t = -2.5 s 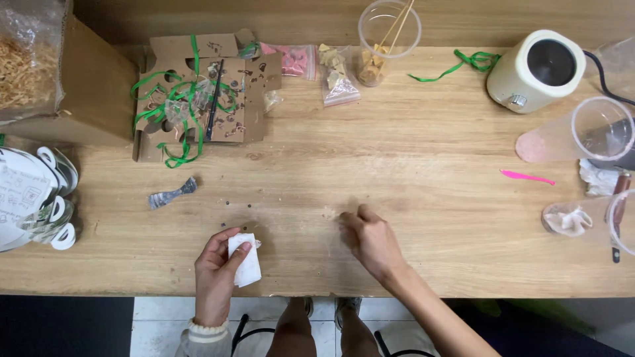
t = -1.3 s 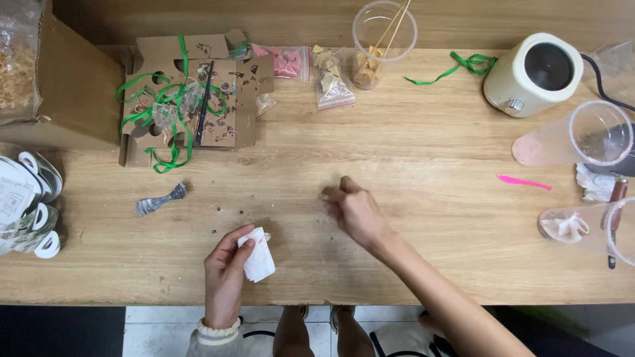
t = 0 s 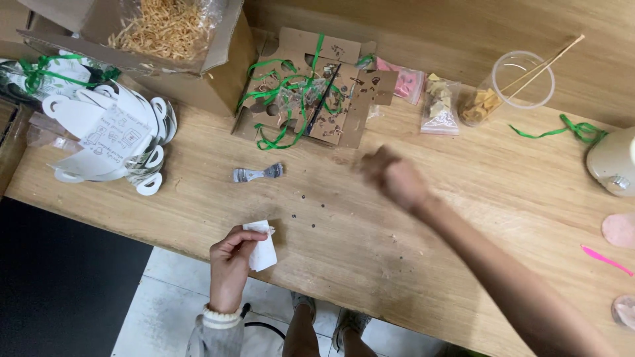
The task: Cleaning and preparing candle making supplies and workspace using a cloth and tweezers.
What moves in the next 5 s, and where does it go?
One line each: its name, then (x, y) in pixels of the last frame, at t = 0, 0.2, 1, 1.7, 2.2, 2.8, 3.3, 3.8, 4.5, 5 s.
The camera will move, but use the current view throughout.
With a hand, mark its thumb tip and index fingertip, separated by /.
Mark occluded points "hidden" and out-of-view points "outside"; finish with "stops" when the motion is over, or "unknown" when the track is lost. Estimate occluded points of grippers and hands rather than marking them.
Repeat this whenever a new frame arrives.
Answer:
folded white cloth: (261, 246) (267, 236) (314, 203) (413, 174) stops
small clear plastic scraper: (361, 166) (395, 127) (352, 199) (437, 247) (420, 225) (405, 215) (365, 131) (335, 160) (385, 150) (385, 150)
gray bow-shaped metal piece: (258, 173) (258, 173) (258, 173) (272, 170) (332, 150) (335, 116) hidden hidden hidden hidden
flattened brown cardboard box: (316, 91) (316, 91) (316, 91) (316, 91) (316, 91) (316, 91) (295, 73) (294, 63) (291, 71) (294, 74)
small clear bag of pale wax pieces: (374, 112) (374, 112) (374, 112) (374, 112) (374, 112) (374, 112) (374, 112) (374, 112) (374, 112) (354, 120)
left hand: (257, 238)/(265, 237) (264, 230)/(273, 230) (310, 200)/(317, 187) (279, 180)/(279, 159) (343, 74)/(334, 75) (325, 136)/(319, 106) (331, 118)/(331, 73) (328, 115)/(324, 68) (323, 121)/(307, 64) (327, 130)/(310, 80)
right hand: (378, 168)/(373, 175) (394, 141)/(391, 132) (357, 209)/(348, 196) (437, 254)/(442, 236) (420, 232)/(424, 213) (407, 220)/(410, 201) (371, 142)/(365, 127) (340, 172)/(332, 162) (329, 143)/(338, 132) (356, 137)/(357, 109)

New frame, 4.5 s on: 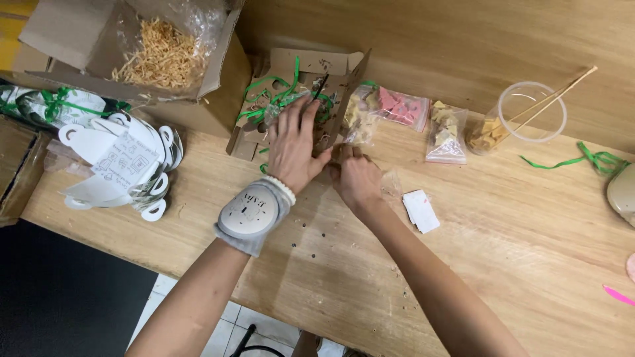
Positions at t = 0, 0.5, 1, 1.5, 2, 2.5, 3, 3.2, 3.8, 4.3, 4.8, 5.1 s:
small clear plastic scraper: (391, 183) (391, 183) (391, 183) (383, 177) (365, 205) (345, 235) (336, 169) (332, 172) (303, 200) (352, 152) (303, 164) (315, 154)
flattened brown cardboard box: (298, 104) (301, 105) (309, 111) (306, 114) (306, 114) (304, 109) (313, 101) (313, 95) (321, 90) (309, 71) stops
small clear bag of pale wax pieces: (357, 134) (361, 146) (427, 141) (430, 126) stops
left hand: (329, 152)/(313, 99) (334, 160)/(316, 112) (336, 171)/(322, 122) (299, 265)/(293, 251) (274, 287)/(268, 275) (302, 168)/(292, 154) (309, 155)/(300, 141) (312, 143)/(309, 135) (307, 132)/(306, 133) (291, 98)/(292, 99) (295, 94)/(294, 93) (299, 95)/(296, 93)
right hand: (335, 171)/(345, 159) (363, 165)/(363, 138) (437, 142)/(431, 120) (390, 185)/(394, 161) (344, 159)/(348, 151) (355, 242)/(346, 221) (348, 175)/(352, 164) (340, 177)/(347, 158) (310, 208)/(306, 202) (358, 149)/(363, 135) (314, 170)/(308, 161) (316, 131)/(333, 134)

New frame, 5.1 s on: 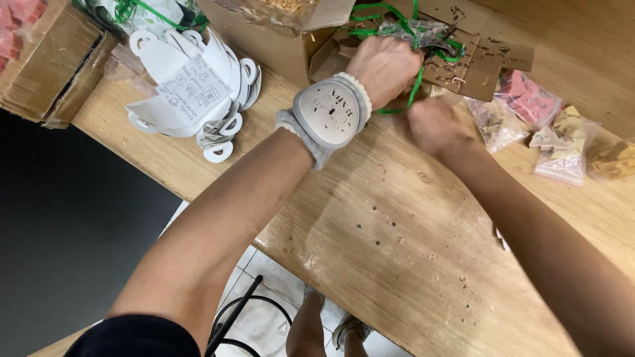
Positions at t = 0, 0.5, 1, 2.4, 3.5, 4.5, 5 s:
small clear plastic scraper: (405, 150) (427, 133) (451, 149) (262, 129) hidden hidden (329, 178)
flattened brown cardboard box: (425, 42) (419, 60) (405, 69) (410, 80) stops
left hand: (405, 73)/(402, 69) (389, 100)/(390, 103) (387, 111)/(388, 110) (268, 269)/(267, 262) (260, 292)/(259, 285) (266, 266)/(266, 257) (279, 211)/(258, 197)
right hand: (402, 119)/(420, 126) (461, 152)/(448, 137) (468, 164)/(467, 154) (274, 136)/(270, 136) (386, 274)/(369, 265) (411, 305)/(396, 294) (349, 184)/(324, 165)

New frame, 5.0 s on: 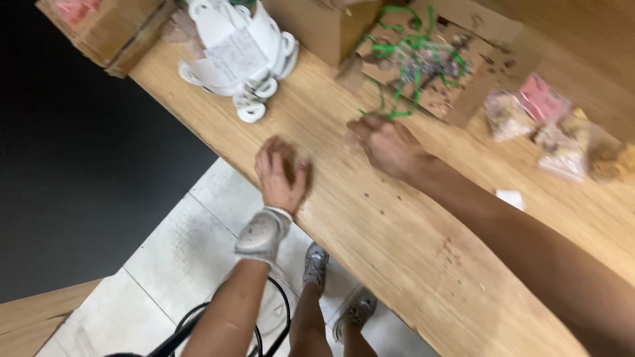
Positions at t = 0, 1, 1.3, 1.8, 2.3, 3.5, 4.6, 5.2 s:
small clear plastic scraper: (354, 138) (326, 140) (308, 78) (336, 129) (365, 181) (360, 175) (371, 96) (401, 122)
left hand: (304, 161)/(288, 146) (297, 163)/(285, 149) (302, 161)/(292, 148) (305, 159)/(295, 147) (299, 170)/(294, 149) (365, 184)/(359, 174) (367, 108)/(366, 103) (405, 121)/(400, 123)
right hand: (371, 145)/(351, 125) (341, 137)/(327, 141) (319, 87)/(314, 84) (397, 170)/(379, 155) (364, 182)/(355, 176) (578, 323)/(588, 319) (581, 318)/(600, 320) (576, 305)/(591, 305)

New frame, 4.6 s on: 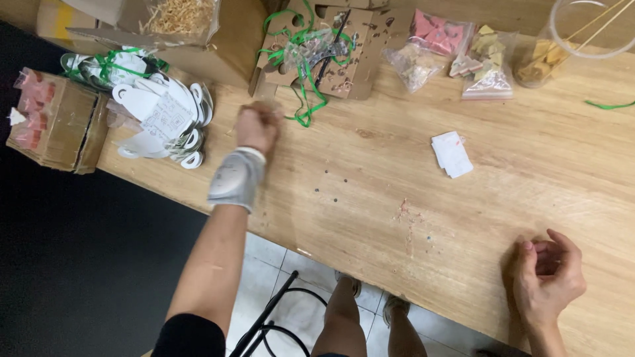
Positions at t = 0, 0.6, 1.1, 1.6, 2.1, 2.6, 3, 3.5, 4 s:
small clear plastic scraper: (272, 111) (303, 125) (265, 152) (281, 127) (282, 133) (338, 142) (286, 146) (195, 89) (231, 94)
tangled green ribbon: (297, 60) (297, 60) (314, 75) (311, 64) (305, 60) (298, 59) stops
left hand: (273, 123)/(271, 119) (305, 123)/(304, 125) (263, 156)/(262, 152) (282, 129)/(278, 130) (284, 139)/(277, 137) (339, 146)/(335, 137) (292, 156)/(288, 144) (193, 101)/(187, 89) (226, 105)/(233, 101)
right hand: (529, 246)/(546, 242) (512, 236)/(524, 231) (330, 143)/(329, 139) (362, 111)/(356, 112) (335, 42)/(325, 33) (471, 41)/(474, 17) (341, 103)/(335, 92) (247, 113)/(246, 102) (243, 97)/(241, 89)

